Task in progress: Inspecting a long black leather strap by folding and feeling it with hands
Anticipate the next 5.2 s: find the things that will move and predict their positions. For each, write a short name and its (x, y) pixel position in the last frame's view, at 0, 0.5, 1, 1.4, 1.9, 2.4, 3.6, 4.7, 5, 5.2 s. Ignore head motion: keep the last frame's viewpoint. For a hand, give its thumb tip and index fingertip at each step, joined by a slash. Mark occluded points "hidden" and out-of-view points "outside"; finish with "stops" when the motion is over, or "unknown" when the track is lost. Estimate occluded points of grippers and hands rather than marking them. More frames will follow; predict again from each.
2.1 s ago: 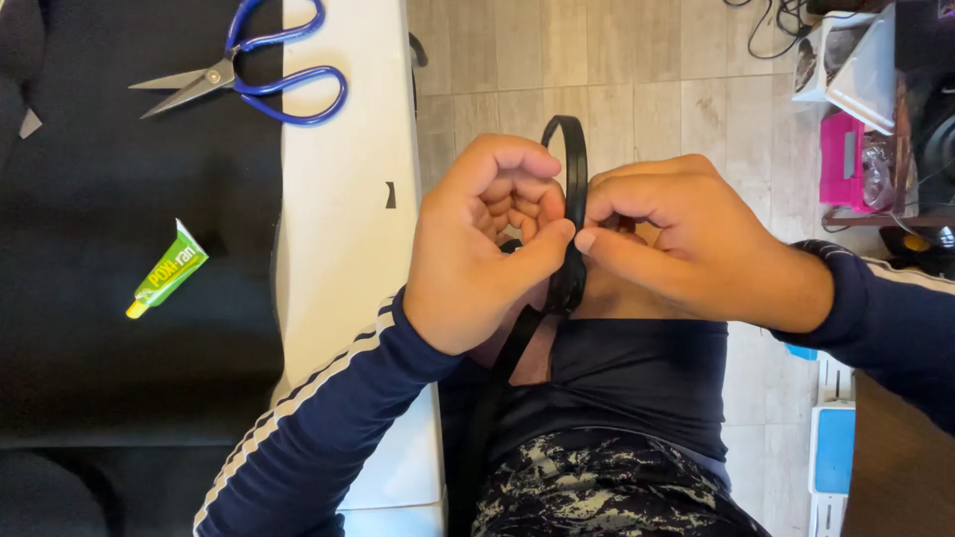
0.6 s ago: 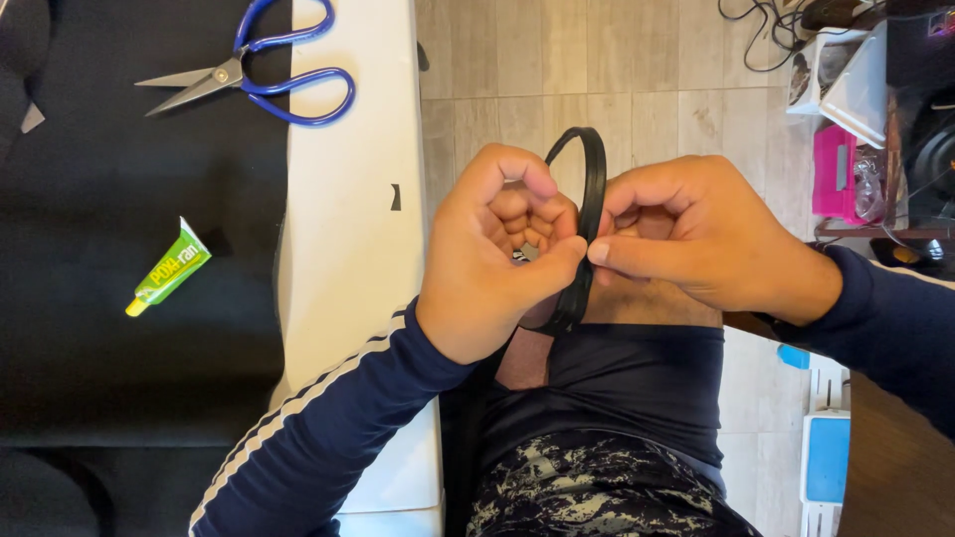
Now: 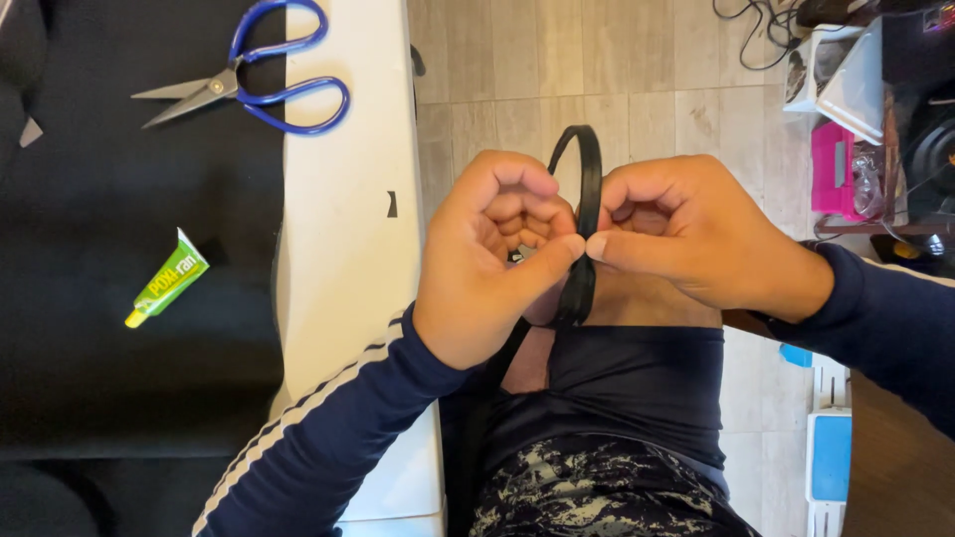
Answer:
long black leather strap: (586, 236) (600, 198) (612, 188) (554, 263) (536, 261) (584, 349) (465, 422) (279, 462) (333, 401) (351, 371)
left hand: (580, 239)/(552, 199) (607, 252)/(556, 119) (607, 255)/(541, 100) (555, 214)/(483, 81) (544, 252)/(475, 103) (576, 353)/(524, 188) outside/(392, 439) unknown
right hand: (585, 247)/(602, 248) (589, 219)/(605, 231) (591, 203)/(567, 222) (548, 211)/(525, 195) (547, 142)/(522, 139) (796, 182)/(722, 182) unknown

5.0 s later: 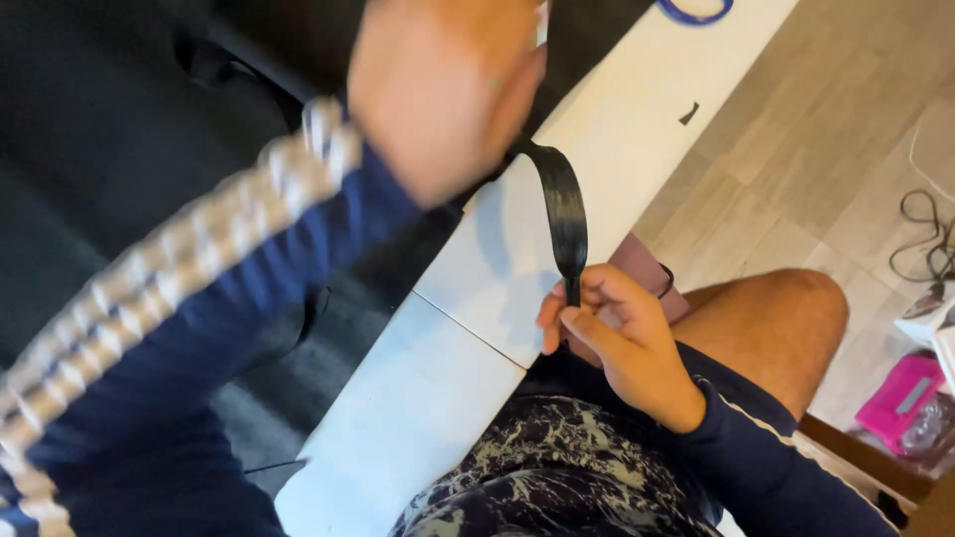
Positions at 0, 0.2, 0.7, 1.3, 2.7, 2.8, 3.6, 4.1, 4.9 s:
long black leather strap: (569, 239) (601, 227) (658, 236) (668, 233) (662, 244) stops
left hand: (534, 107)/(516, 115) (535, 233)/(539, 242) (644, 268)/(638, 273) (644, 263)/(643, 269) (630, 280)/(621, 294) (628, 283)/(618, 295) (630, 280)/(622, 289) (635, 276)/(623, 288) (625, 286)/(607, 299)
right hand: (567, 310)/(562, 305) (594, 296)/(586, 290) (659, 290)/(665, 270) (644, 292)/(656, 271) (644, 294)/(651, 270) (643, 294)/(649, 273) (634, 290)/(642, 281) (646, 287)/(648, 273) (646, 297)/(641, 297)

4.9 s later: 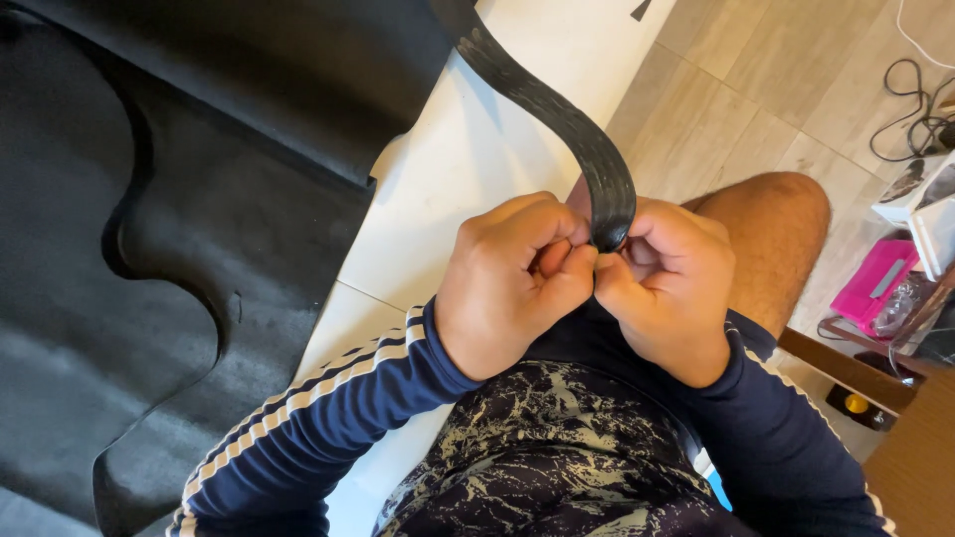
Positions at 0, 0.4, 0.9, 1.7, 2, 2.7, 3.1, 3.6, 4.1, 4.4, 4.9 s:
long black leather strap: (609, 186) (608, 189) (605, 191) (606, 195) (610, 183) (603, 196) (622, 200) (616, 207) (648, 180) (649, 169) (642, 176)
left hand: (575, 249)/(553, 271) (580, 247)/(550, 270) (585, 248)/(571, 263) (583, 259)/(544, 276) (588, 239)/(584, 245) (589, 255)/(583, 271) (587, 258)/(589, 257) (581, 261)/(569, 273) (592, 252)/(587, 264) (608, 267)/(558, 290) (601, 260)/(546, 288)
right hand: (605, 252)/(599, 253) (597, 259)/(586, 250) (615, 248)/(608, 236) (591, 254)/(592, 241) (609, 249)/(611, 236) (608, 264)/(606, 237) (601, 267)/(604, 250) (590, 261)/(594, 257) (619, 248)/(615, 235) (616, 243)/(611, 231) (601, 253)/(601, 239)

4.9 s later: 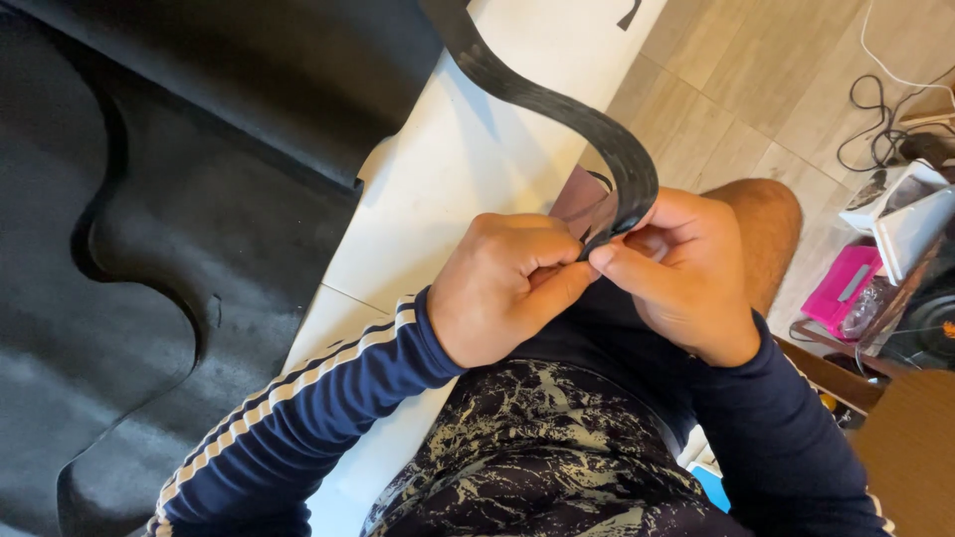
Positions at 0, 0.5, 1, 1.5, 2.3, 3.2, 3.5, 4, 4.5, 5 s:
long black leather strap: (634, 176) (641, 178) (627, 175) (579, 173) (562, 173) (580, 173) (569, 174) (562, 158) (553, 161) (576, 160)
left hand: (593, 258)/(539, 286) (592, 268)/(554, 287) (589, 259)/(569, 276) (586, 238)/(582, 241) (571, 223)/(588, 213) (574, 220)/(550, 252) (562, 209)/(556, 222) (556, 212)/(540, 97) (555, 220)/(535, 95) (559, 232)/(551, 116)
right hand: (593, 252)/(592, 238) (593, 258)/(589, 240) (575, 258)/(589, 231) (593, 244)/(595, 232) (576, 236)/(592, 228) (578, 259)/(591, 254) (563, 261)/(569, 252) (555, 249)/(550, 252) (545, 250)/(549, 288) (567, 242)/(568, 264)

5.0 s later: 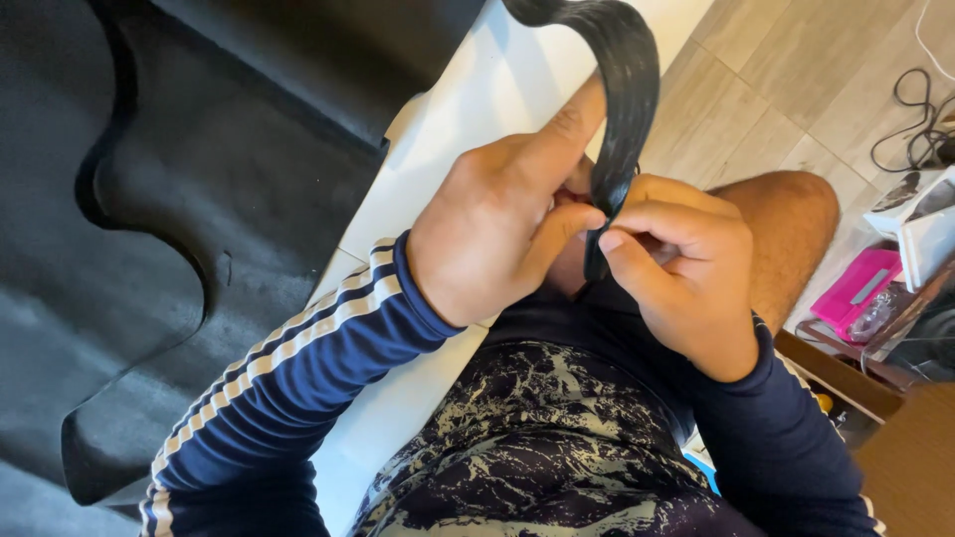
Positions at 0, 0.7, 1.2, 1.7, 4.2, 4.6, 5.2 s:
long black leather strap: (624, 134) (625, 139) (642, 142) (641, 141) (645, 182) (621, 163) (642, 137)
right hand: (603, 223)/(601, 247) (606, 216)/(615, 252) (603, 216)/(605, 268) (614, 217)/(617, 217) (661, 241)/(643, 225) (652, 244)/(637, 227) (619, 206)/(633, 211)

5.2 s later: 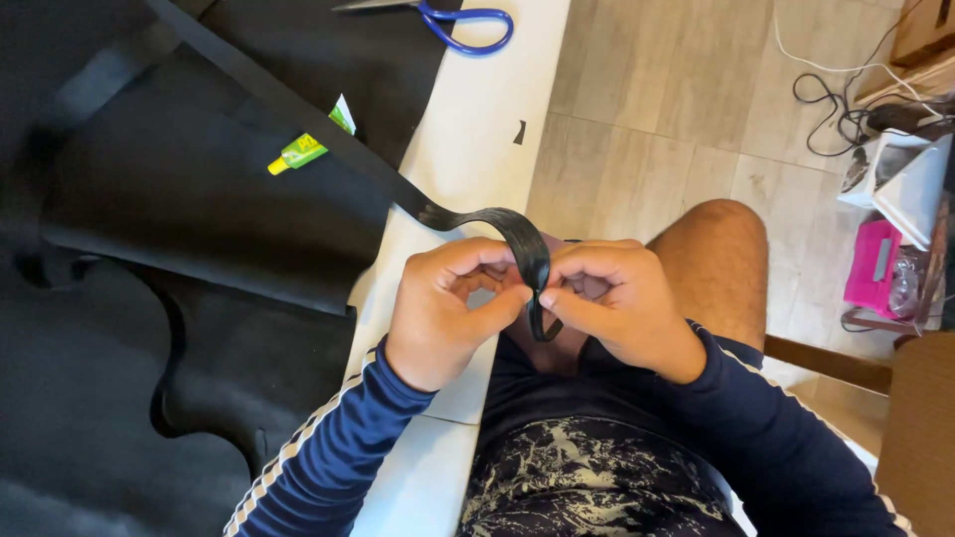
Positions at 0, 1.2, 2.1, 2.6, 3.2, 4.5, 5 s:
long black leather strap: (528, 251) (549, 245) (550, 231) (547, 233) (541, 234) (519, 246) (490, 293)
left hand: (535, 290)/(528, 262) (533, 284)/(533, 251) (530, 282)/(515, 227) (527, 285)/(521, 238) (526, 292)/(505, 256) (496, 243)/(517, 203) unknown
right hand: (533, 302)/(547, 301) (546, 291)/(562, 284) (554, 282)/(559, 275) (546, 280)/(552, 273) (559, 274)/(555, 264) (538, 299)/(547, 304) (506, 347)/(515, 355)

